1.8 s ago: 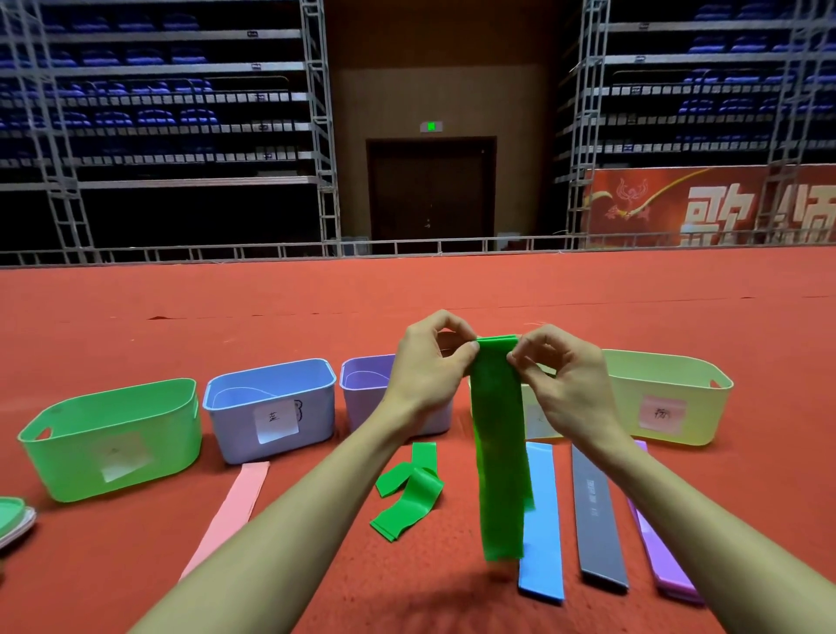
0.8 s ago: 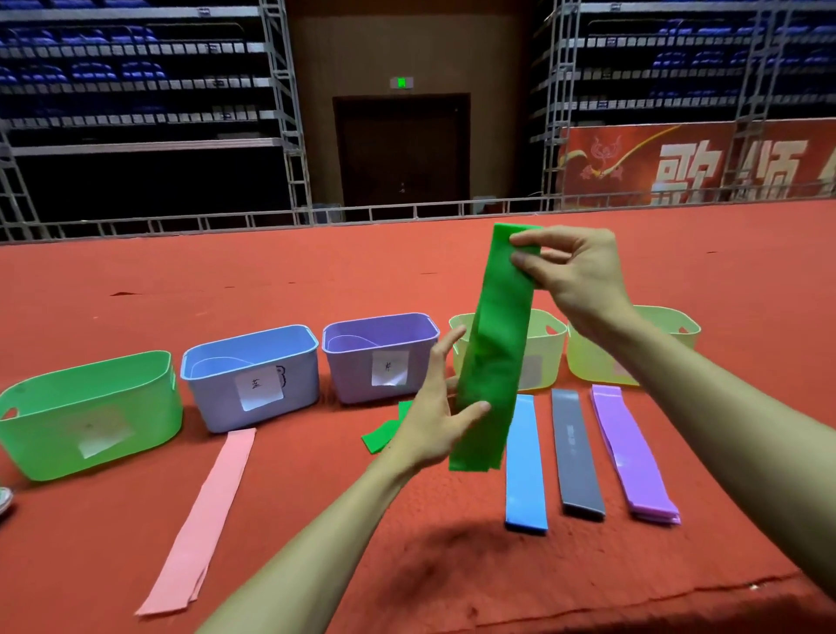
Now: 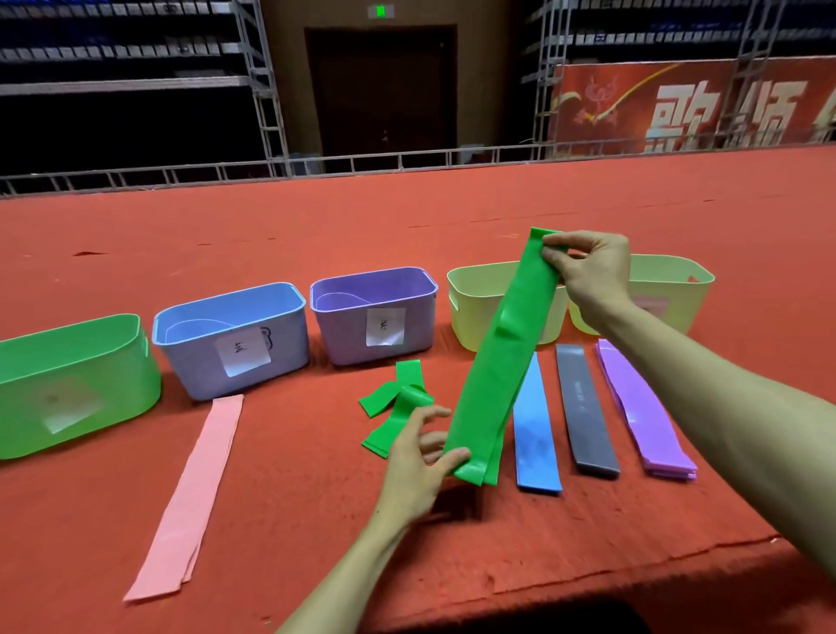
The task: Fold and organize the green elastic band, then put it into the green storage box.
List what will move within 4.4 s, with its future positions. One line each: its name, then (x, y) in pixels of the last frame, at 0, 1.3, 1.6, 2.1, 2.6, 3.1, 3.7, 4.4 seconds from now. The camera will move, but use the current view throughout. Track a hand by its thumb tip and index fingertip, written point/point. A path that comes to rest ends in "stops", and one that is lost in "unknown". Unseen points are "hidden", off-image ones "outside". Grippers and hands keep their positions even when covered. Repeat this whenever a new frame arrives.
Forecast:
bunch of green elastic bands: (504, 357) (488, 413) (489, 413) (489, 415) (488, 418) (488, 418) (478, 410) (478, 396)
green elastic band: (404, 408) (408, 406) (410, 406) (411, 405) (411, 406) (409, 401) (396, 381) (401, 342)
left hand: (463, 457)/(452, 421) (367, 446)/(371, 448) (373, 441)/(378, 437) (373, 443)/(379, 436) (373, 443)/(378, 441) (366, 444)/(368, 443) (369, 359)/(379, 366) (378, 286)/(373, 274)
right hand: (541, 252)/(540, 242) (483, 336)/(477, 323) (480, 339)/(474, 328) (487, 340)/(476, 331) (478, 347)/(467, 337) (477, 350)/(464, 341) (472, 332)/(464, 317) (467, 300)/(464, 280)

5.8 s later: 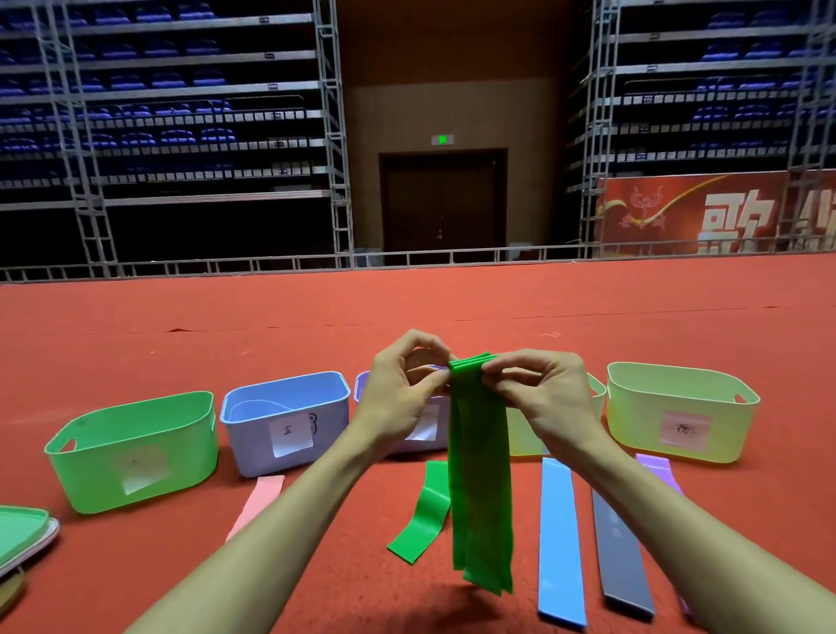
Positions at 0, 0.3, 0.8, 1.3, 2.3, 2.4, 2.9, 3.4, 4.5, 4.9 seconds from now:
bunch of green elastic bands: (481, 471) (487, 485) (486, 496) (483, 494) (489, 426) (489, 424) (507, 467) (503, 504) (493, 508) (484, 500)
green elastic band: (428, 512) (428, 512) (428, 512) (428, 512) (428, 512) (428, 512) (428, 512) (428, 512) (407, 500) (411, 455)
left hand: (448, 372)/(447, 358) (456, 374)/(458, 365) (465, 380)/(465, 369) (456, 364)/(454, 359) (491, 466)/(460, 382) (487, 489)/(466, 408) (476, 586)/(483, 523) (473, 621)/(485, 556) (391, 495)/(395, 488) (400, 406)/(394, 405)
right hand: (487, 381)/(480, 367) (488, 386)/(481, 373) (481, 389)/(501, 384) (483, 401)/(477, 385) (491, 342)/(487, 325) (499, 327)/(498, 309) (530, 362)/(530, 354) (519, 403)/(516, 394) (492, 431)/(483, 413) (487, 404)/(474, 385)

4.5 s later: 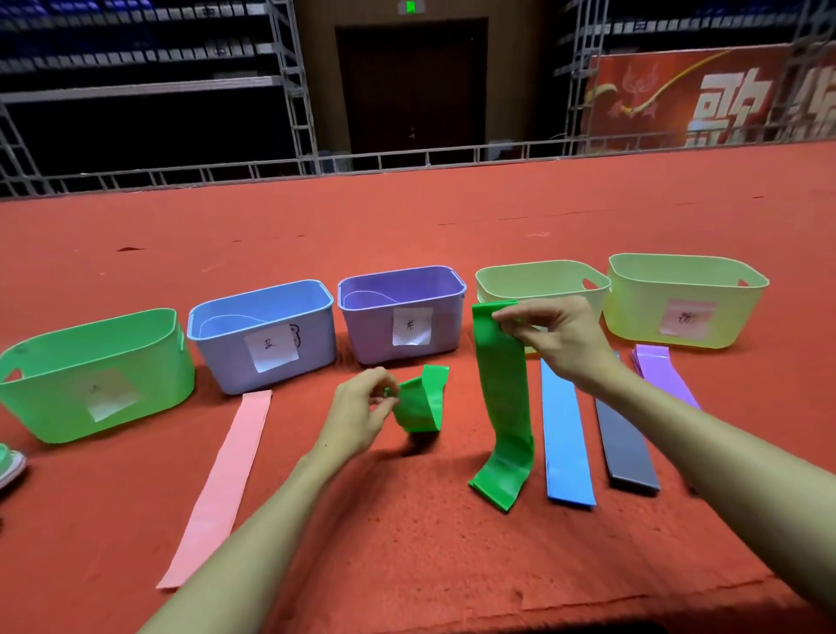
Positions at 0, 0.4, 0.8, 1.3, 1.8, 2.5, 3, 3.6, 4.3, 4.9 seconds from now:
bunch of green elastic bands: (507, 405) (506, 398) (495, 389) (512, 383) (520, 375) (507, 399) (500, 380) (488, 350) (449, 426) (449, 451)
green elastic band: (422, 404) (436, 352) (484, 401) hidden hidden hidden hidden hidden hidden hidden
left hand: (391, 400)/(395, 393) (398, 303)/(392, 301) (422, 269)/(425, 262) (445, 256)/(450, 245) (480, 256)/(485, 240) (480, 259)/(475, 239) (477, 257)/(467, 236) (475, 430)/(455, 330) (440, 519)/(445, 444) (441, 522)/(445, 493)
right hand: (504, 325)/(494, 306) (507, 292)/(493, 268) (497, 275)/(485, 253) (509, 264)/(502, 248) (522, 273)/(510, 256) (505, 287)/(531, 272) (498, 288)/(487, 262) (501, 238)/(498, 206) (457, 341)/(453, 331) (456, 379)/(455, 372)

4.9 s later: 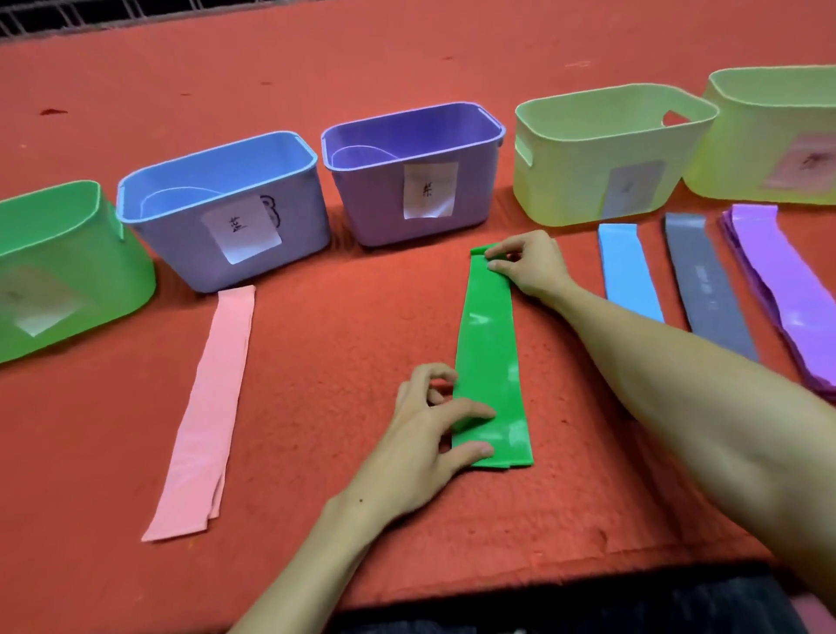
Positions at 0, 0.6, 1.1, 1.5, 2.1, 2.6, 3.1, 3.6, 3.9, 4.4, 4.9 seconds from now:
left hand: (493, 449)/(494, 412) (482, 453)/(488, 447) (507, 464)/(509, 458) (499, 457)/(507, 449) (496, 461)/(502, 455) (501, 479)/(503, 468) (501, 352)/(496, 323) (537, 384)/(514, 313) (549, 447)/(514, 346) (551, 471)/(515, 354) (554, 457)/(516, 355)
right hand: (490, 264)/(488, 255) (490, 265)/(487, 256) (490, 265)/(487, 256) (491, 265)/(488, 257) (489, 266)/(486, 257) (489, 266)/(486, 258) (488, 264)/(485, 257) (488, 265)/(486, 256) (488, 264)/(486, 256) (489, 264)/(488, 255) (488, 245)/(489, 236)

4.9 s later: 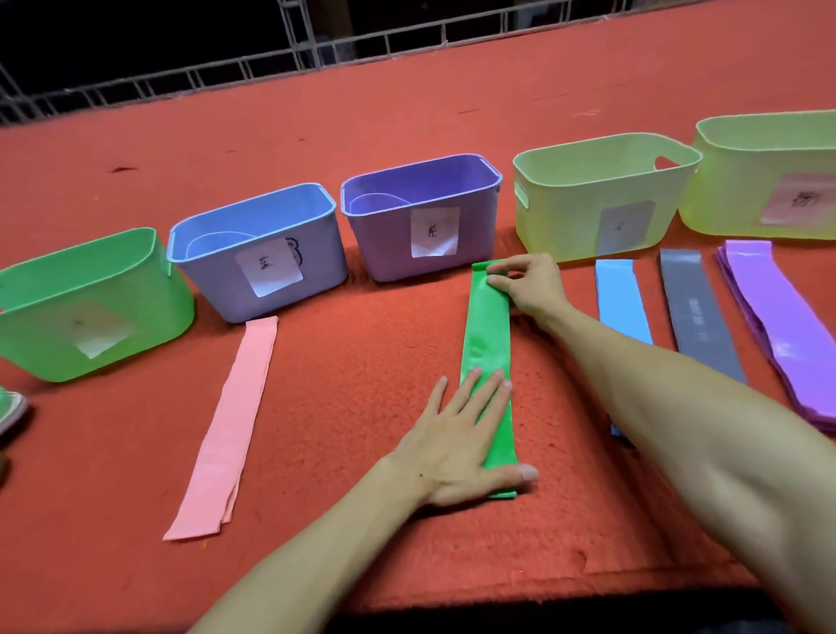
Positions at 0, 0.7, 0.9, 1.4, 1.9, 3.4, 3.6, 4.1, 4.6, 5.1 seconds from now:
bunch of green elastic bands: (487, 373) (488, 335) (503, 336) (502, 416) (501, 420) (496, 409) (495, 410) (495, 414) stops
left hand: (535, 473)/(507, 379) (504, 422)/(500, 382) (509, 442)/(507, 383) (530, 510)/(515, 450) (474, 391)/(473, 390) (468, 309)/(472, 301) (468, 311)/(474, 304) (465, 302)/(466, 309) (469, 313)/(475, 310) (472, 317)/(478, 313)
right hand: (486, 278)/(488, 270) (487, 224)/(486, 210) (492, 218)/(490, 206) (475, 318)/(476, 310) (472, 322)/(473, 317) (482, 310)/(475, 297) (481, 310)/(473, 307) (502, 313)/(475, 314) (474, 301)/(473, 302) (475, 318)/(475, 315)

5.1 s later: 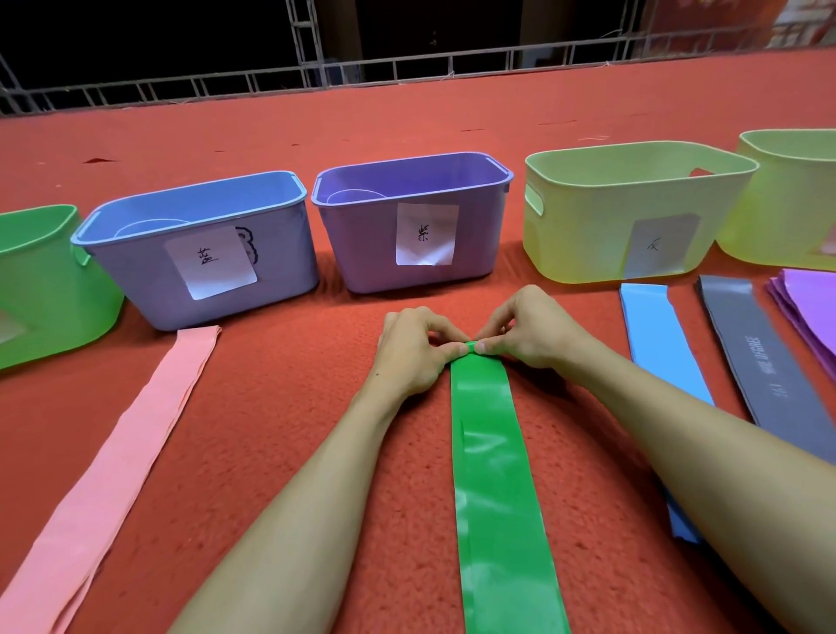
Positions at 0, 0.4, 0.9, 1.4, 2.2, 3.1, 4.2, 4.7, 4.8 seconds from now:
bunch of green elastic bands: (494, 484) (495, 483) (495, 485) (497, 485) (493, 478) (494, 485) (496, 460) (486, 401) (483, 377)
left hand: (468, 344)/(476, 338) (474, 348)/(478, 346) (472, 343)/(468, 332) (475, 351)/(471, 350) (470, 351)/(472, 346) (471, 357)/(468, 346) (472, 347)/(468, 333) (465, 285)/(474, 280) (465, 261)/(470, 248)
right hand: (471, 345)/(471, 341) (475, 349)/(477, 346) (481, 351)/(479, 354) (474, 344)/(474, 338) (474, 359)/(473, 351) (473, 364)/(471, 352) (476, 344)/(480, 334) (473, 299)/(473, 274) (476, 250)/(471, 234)

